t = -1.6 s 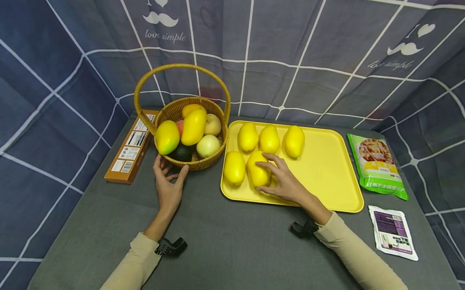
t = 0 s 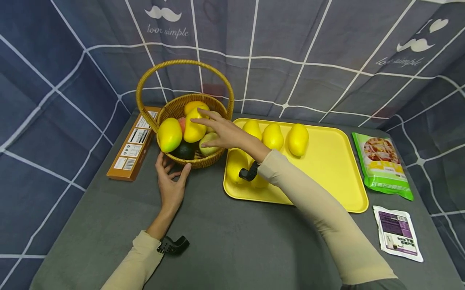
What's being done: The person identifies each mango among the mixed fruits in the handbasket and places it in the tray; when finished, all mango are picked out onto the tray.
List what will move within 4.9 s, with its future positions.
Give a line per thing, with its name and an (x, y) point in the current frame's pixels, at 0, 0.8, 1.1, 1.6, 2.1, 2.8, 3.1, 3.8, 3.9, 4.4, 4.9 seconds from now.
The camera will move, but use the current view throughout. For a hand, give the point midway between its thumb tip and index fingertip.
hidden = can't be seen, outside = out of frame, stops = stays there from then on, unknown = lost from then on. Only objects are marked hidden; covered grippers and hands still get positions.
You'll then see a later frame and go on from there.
yellow mango: (195, 126) (195, 124) (196, 122) (204, 124) (221, 128) (243, 135) (258, 141) (290, 160) (291, 163) (287, 169) (286, 169)
right hand: (193, 133) (188, 129) (189, 129) (199, 131) (217, 135) (242, 145) (257, 151) (289, 168) (290, 171) (284, 177) (283, 177)

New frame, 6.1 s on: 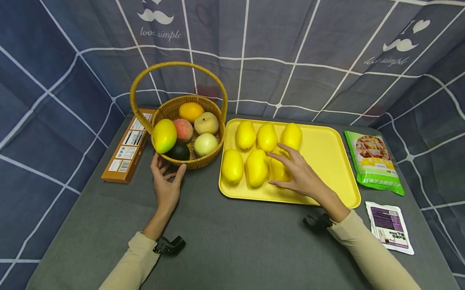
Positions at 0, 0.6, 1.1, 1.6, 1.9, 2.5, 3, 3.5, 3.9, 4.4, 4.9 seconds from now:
yellow mango with green tinge: (164, 136) (164, 136) (164, 136) (164, 136) (164, 135) (166, 133) (180, 129) (208, 134) (227, 135) (249, 141) (276, 147)
right hand: (269, 170) (233, 151) (184, 142) (160, 132) (152, 134) (156, 136) (174, 133) (204, 139) (225, 142) (249, 148) (277, 154)

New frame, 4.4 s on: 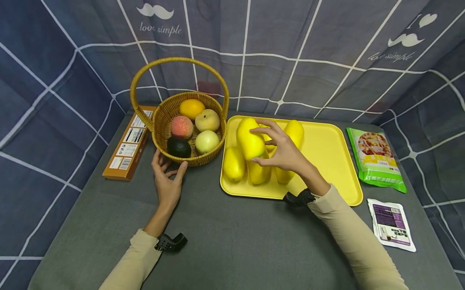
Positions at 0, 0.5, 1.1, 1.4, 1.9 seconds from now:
yellow mango with green tinge: (251, 139) (278, 145) (312, 161) (314, 168) (311, 169)
right hand: (250, 146) (279, 152) (314, 167) (316, 174) (313, 174)

